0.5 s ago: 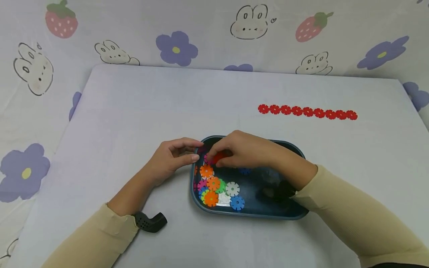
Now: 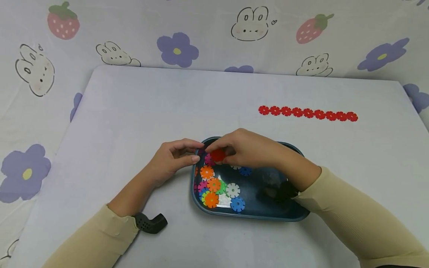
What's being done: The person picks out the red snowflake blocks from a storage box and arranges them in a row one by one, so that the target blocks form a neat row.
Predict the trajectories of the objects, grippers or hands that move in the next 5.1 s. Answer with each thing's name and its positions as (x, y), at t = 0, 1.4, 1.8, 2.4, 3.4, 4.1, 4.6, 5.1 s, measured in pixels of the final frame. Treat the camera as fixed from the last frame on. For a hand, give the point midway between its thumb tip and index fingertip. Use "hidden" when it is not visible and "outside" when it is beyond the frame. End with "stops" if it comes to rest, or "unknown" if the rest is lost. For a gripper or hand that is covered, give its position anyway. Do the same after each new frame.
red snowflake block: (218, 155) (262, 128) (343, 93) (366, 112) (366, 116) (362, 117) stops
right hand: (218, 156) (258, 131) (328, 97) (354, 111) (353, 114) stops

